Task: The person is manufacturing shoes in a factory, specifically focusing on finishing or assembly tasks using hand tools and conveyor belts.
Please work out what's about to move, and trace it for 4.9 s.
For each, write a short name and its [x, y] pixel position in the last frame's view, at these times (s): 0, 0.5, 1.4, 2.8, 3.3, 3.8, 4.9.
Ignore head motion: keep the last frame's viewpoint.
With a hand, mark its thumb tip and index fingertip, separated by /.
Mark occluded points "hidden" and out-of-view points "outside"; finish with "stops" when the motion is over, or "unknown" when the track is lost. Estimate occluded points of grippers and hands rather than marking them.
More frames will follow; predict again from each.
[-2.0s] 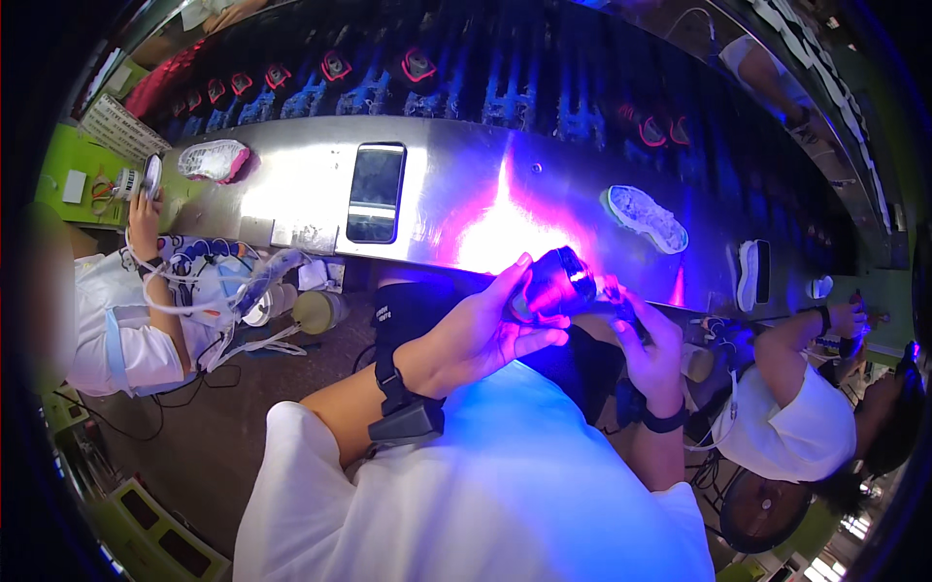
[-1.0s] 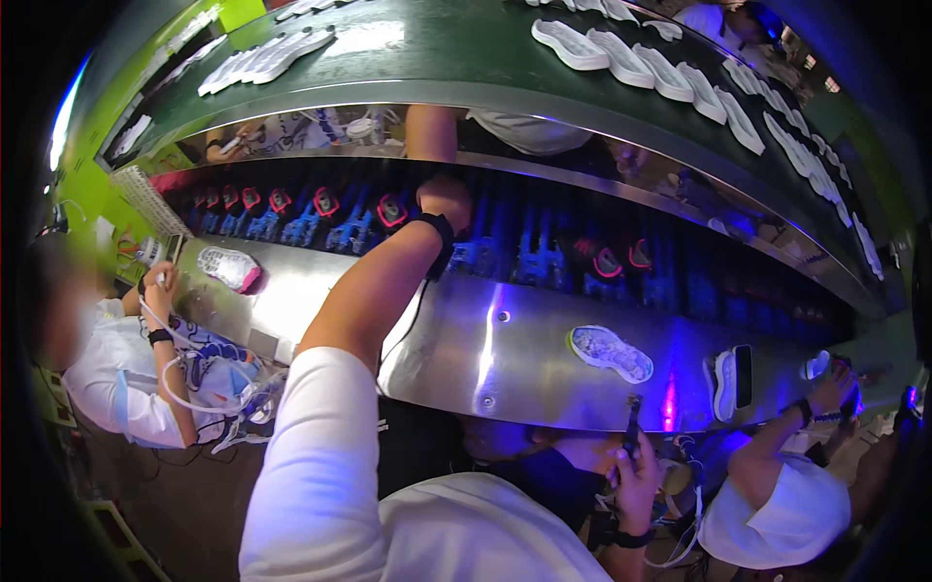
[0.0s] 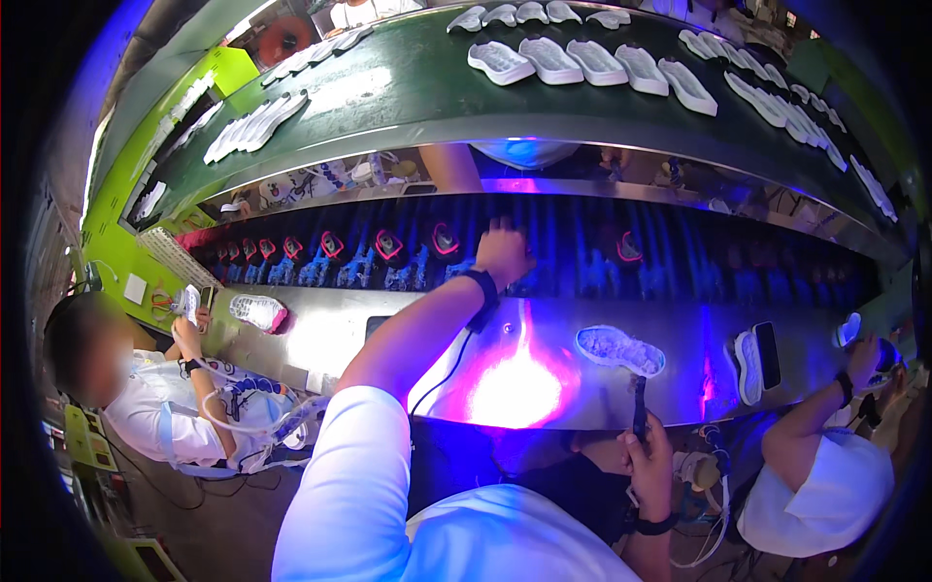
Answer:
small black-handled brush: [639, 407] [662, 424] [631, 416] [612, 452] [606, 458] [616, 452] [614, 423]
black shoe upper with pink trim: [507, 239] [499, 262] stops
black shoe upper with pink trim: [629, 247] [614, 229] [525, 383] [554, 437] [534, 433] [551, 440] [560, 431]
left hand: [532, 263]/[527, 243] [620, 259]/[621, 244] [534, 389]/[527, 348] [533, 433]/[559, 413] [522, 425]/[544, 397] [536, 438]/[550, 407] [563, 465]/[572, 427]
right hand: [631, 436]/[641, 411] [646, 454]/[659, 431] [622, 446]/[635, 414] [612, 473]/[607, 445] [607, 481]/[607, 452] [622, 471]/[624, 440] [618, 444]/[617, 415]

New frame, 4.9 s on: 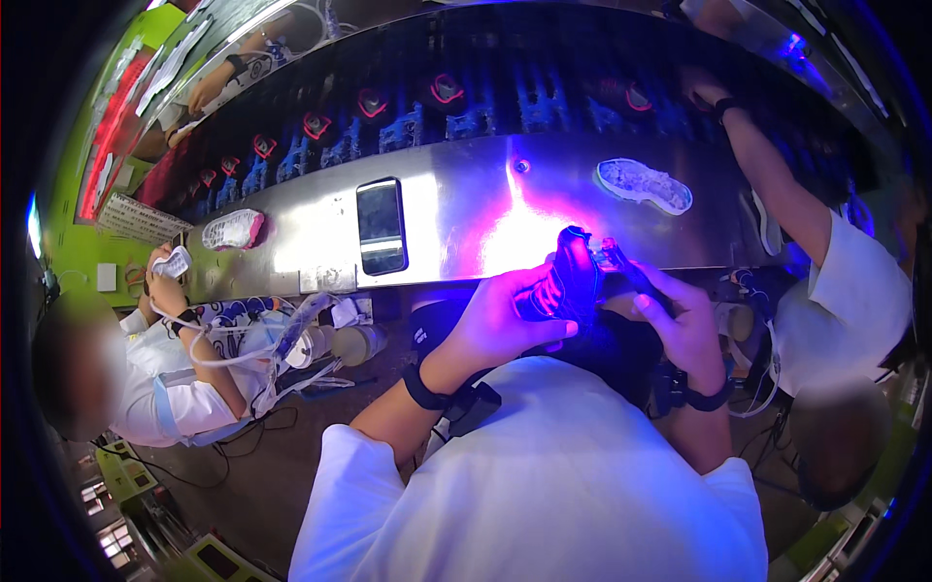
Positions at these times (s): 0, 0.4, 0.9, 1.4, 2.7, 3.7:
small black-handled brush: [632, 274] [630, 279] [643, 293] [648, 277] [642, 266] [651, 290]
black shoe upper with pink trim: [565, 281] [567, 284] [586, 266] [582, 245] [570, 263] [548, 250]
left hand: [576, 334]/[579, 282] [578, 323]/[581, 288] [590, 302]/[591, 280] [585, 269]/[576, 240] [552, 260]/[592, 281] [517, 266]/[552, 250]
right hand: [641, 301]/[634, 263] [634, 302]/[629, 267] [647, 316]/[639, 283] [658, 301]/[647, 268] [637, 278]/[632, 249] [667, 315]/[665, 267]

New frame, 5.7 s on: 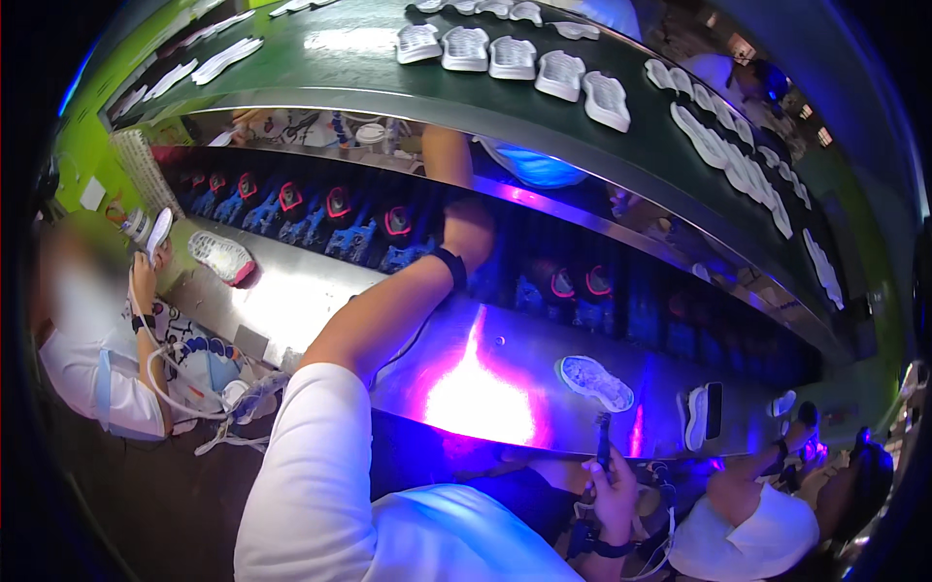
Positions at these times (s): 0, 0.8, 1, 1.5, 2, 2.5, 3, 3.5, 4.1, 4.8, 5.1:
small black-handled brush: [603, 442] [601, 435] [611, 433] [623, 463] [613, 434] [604, 465] [606, 465] [616, 482] [603, 467] [598, 475] [609, 471]
black shoe upper with pink trim: [466, 215] [462, 248] stops
black shoe upper with pink trim: [561, 284] [507, 242] [508, 265] stops
black shoe upper with pink trim: [597, 281] [597, 281] [597, 281] [592, 303] [527, 388] [587, 502] [610, 495] [624, 474] [593, 472] [589, 455] [588, 460]
left hand: [499, 237]/[487, 229] [510, 272]/[511, 236] [535, 275]/[546, 238] [585, 324]/[590, 292] [504, 403]/[509, 356] [529, 481]/[560, 466] [541, 487]/[574, 483] [554, 473]/[586, 471] [532, 461]/[567, 453] [531, 447]/[569, 423] [538, 457]/[567, 431]
right hand: [596, 464]/[605, 443] [594, 458]/[601, 440] [603, 456]/[610, 438] [613, 480]/[622, 464] [606, 458]/[621, 430] [600, 486]/[612, 456] [605, 482]/[613, 451] [615, 495]/[618, 467] [601, 486]/[602, 455] [595, 490]/[599, 470] [608, 485]/[614, 460]

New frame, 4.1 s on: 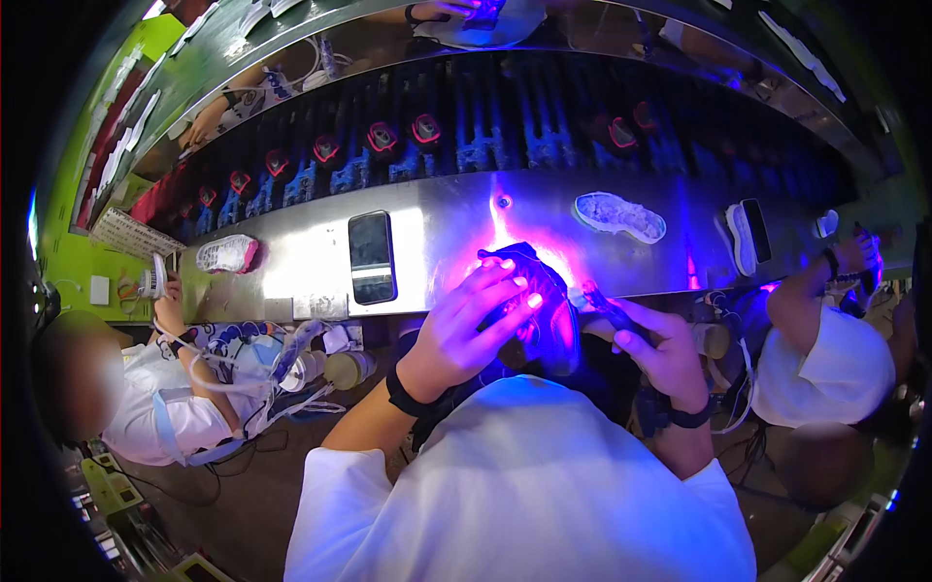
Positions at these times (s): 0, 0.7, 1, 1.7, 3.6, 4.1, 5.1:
small black-handled brush: [615, 314] [623, 330] [631, 322] [616, 298] [618, 288] [627, 292] [634, 281]
black shoe upper with pink trim: [542, 306] [555, 298] [559, 303] [554, 310] [555, 291] [563, 293] [476, 177]
left hand: [514, 323]/[542, 300] [525, 311]/[553, 268] [536, 322]/[554, 279] [553, 354]/[550, 295] [526, 274]/[553, 287] [545, 291]/[583, 321] [475, 168]/[445, 155]
right hand: [618, 340]/[609, 300] [624, 350]/[622, 323] [636, 340]/[632, 305] [619, 318]/[611, 282] [644, 312]/[631, 277] [634, 309]/[629, 277] [640, 313]/[640, 281]

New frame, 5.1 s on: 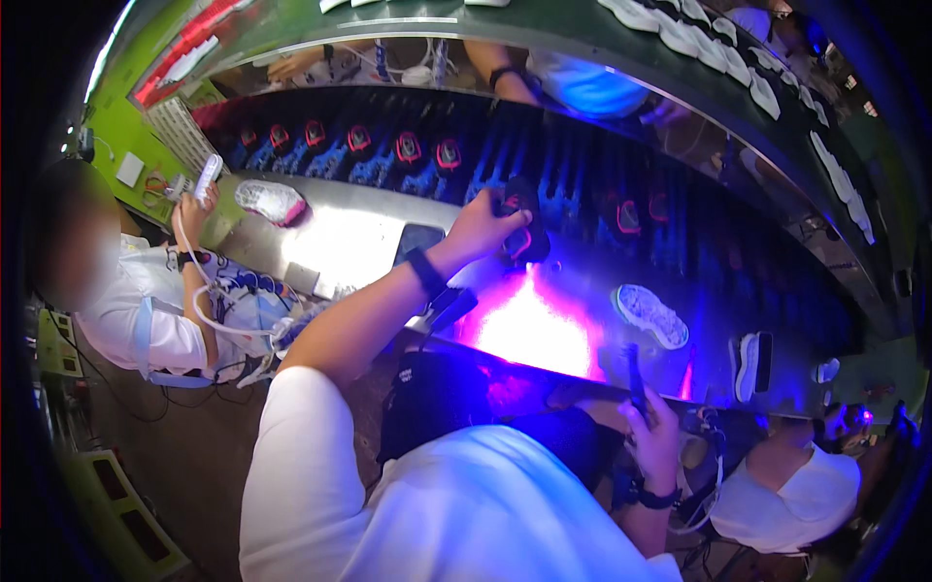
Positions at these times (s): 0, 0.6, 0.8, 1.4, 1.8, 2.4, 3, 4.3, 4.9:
small black-handled brush: [635, 378] [667, 388] [669, 373] [667, 371] [672, 392] [656, 379] [671, 398] [665, 410] [648, 427]
black shoe upper with pink trim: [521, 226] [506, 163] stops
black shoe upper with pink trim: [628, 217] [628, 217] [625, 220] [571, 175] [576, 190] stops
black shoe upper with pink trim: [657, 207] [657, 207] [657, 207] [657, 207] [651, 198] [611, 302] [635, 389] [653, 379] [632, 381]
left hand: [524, 216]/[500, 192] [596, 200]/[588, 161] [624, 245]/[620, 205] [572, 206]/[567, 162] [651, 227]/[664, 181] [559, 337]/[597, 317] [599, 388]/[634, 352] [608, 381]/[648, 373] [591, 375]/[631, 357]
right hand: [630, 411]/[640, 380] [660, 412]/[669, 393] [661, 400]/[669, 382] [660, 397]/[668, 380] [661, 417]/[668, 404] [651, 404]/[660, 390] [667, 420]/[674, 397] [667, 429]/[666, 408] [646, 443]/[643, 422]

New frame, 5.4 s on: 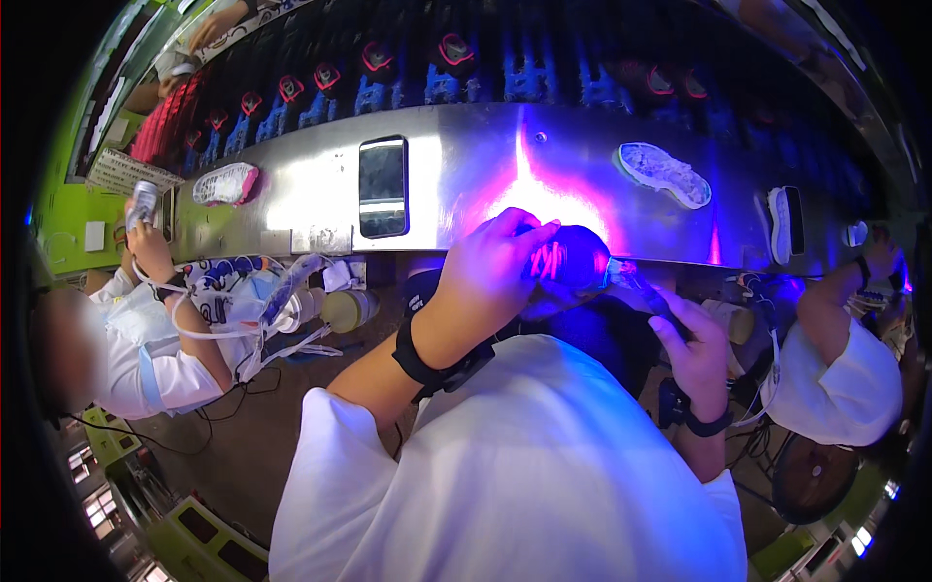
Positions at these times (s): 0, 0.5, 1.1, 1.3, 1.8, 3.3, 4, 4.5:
small black-handled brush: [648, 297] [663, 268] [658, 255] [659, 263] [654, 260] [653, 271] [637, 250] [660, 273]
black shoe upper with pink trim: [565, 265] [580, 255] [591, 251] [587, 254] [577, 273] [565, 228] [554, 248] [591, 254]
left hand: [533, 264]/[555, 224] [551, 293]/[567, 238] [590, 305]/[595, 273] [588, 309]/[596, 272] [577, 320]/[586, 294] [571, 217]/[575, 227] [535, 229]/[573, 242] [565, 228]/[604, 254]
right hand: [654, 323]/[659, 289] [673, 297]/[675, 262] [669, 283]/[667, 246] [666, 291]/[664, 251] [655, 286]/[656, 250] [668, 301]/[669, 266] [651, 271]/[648, 236] [657, 287]/[659, 249]

